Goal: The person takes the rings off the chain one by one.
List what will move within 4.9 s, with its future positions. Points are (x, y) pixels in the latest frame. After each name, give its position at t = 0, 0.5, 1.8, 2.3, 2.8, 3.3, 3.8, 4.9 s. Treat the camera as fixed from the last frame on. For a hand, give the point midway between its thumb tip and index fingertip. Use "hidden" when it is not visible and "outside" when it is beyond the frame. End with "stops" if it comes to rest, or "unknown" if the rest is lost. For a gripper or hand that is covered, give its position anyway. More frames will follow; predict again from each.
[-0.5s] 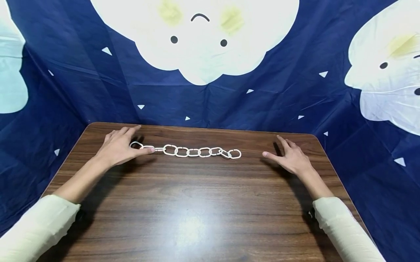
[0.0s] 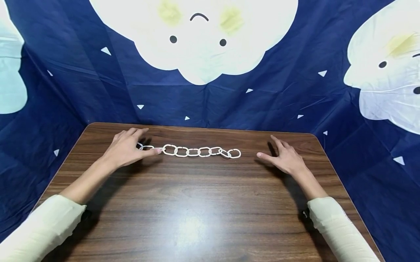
left hand: (147, 139) (155, 141) (173, 142) (178, 143) (182, 145) (189, 148) (194, 148) (213, 157)
right hand: (261, 144) (255, 144) (248, 148) (246, 151) (243, 151) (240, 152) (238, 152) (234, 154)

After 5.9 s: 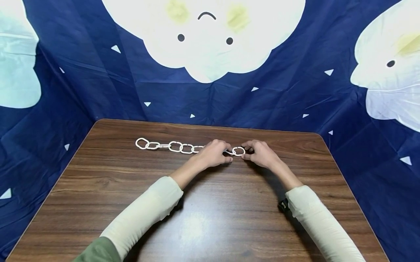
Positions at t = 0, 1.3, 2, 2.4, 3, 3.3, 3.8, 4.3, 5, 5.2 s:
white plastic chain: (186, 148) (190, 148) (191, 148) (191, 148) (192, 148) (192, 148) (203, 153) (199, 152) stops
white plastic ring: (238, 151) (237, 154) (234, 152) (232, 149) (229, 145) (228, 142) (225, 133) (222, 125) (221, 120) (222, 117)
white plastic ring: (230, 152) (231, 154) (228, 154) (228, 153) (227, 151) (226, 149) (222, 143) (221, 135) (219, 131) (219, 129)
left hand: (227, 157) (226, 158) (226, 159) (225, 154) (222, 148) (221, 145) (216, 136) (214, 130) (213, 124) (213, 121)
right hand: (237, 151) (236, 153) (230, 153) (229, 151) (227, 146) (225, 143) (221, 132) (219, 126) (218, 120) (219, 117)

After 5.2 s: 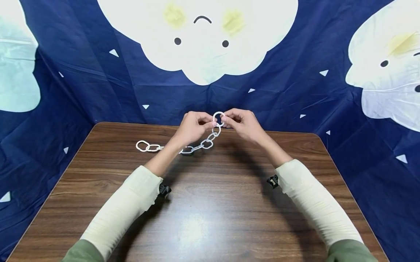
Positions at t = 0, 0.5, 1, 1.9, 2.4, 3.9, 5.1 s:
white plastic ring: (219, 119) (219, 118) (219, 118) (222, 121) (222, 122) (223, 125) (228, 132)
right hand: (216, 119) (215, 116) (215, 116) (215, 116) (218, 118) (221, 125) (226, 131)

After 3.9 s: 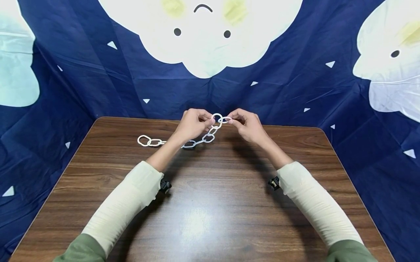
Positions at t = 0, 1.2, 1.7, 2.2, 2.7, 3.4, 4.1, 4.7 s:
white plastic ring: (225, 120) (230, 127) (235, 130) (243, 136) (249, 141) (256, 143) stops
right hand: (223, 120) (228, 126) (234, 130) (242, 136) (248, 141) (255, 144) (256, 144) (256, 140)

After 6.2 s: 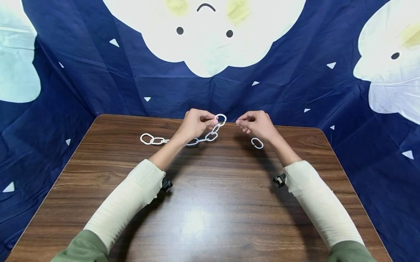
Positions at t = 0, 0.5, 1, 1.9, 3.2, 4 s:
right hand: (231, 122) (224, 116) (219, 117) (215, 118) (216, 115) (221, 117)

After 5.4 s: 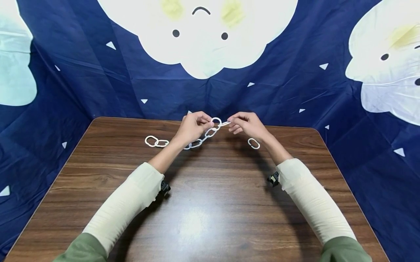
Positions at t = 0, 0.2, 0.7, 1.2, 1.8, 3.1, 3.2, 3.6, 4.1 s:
white plastic ring: (225, 124) (226, 124) (226, 125) (223, 128) (226, 128) (240, 143) stops
right hand: (223, 120) (225, 121) (223, 121) (221, 122) (223, 124) (237, 139) stops

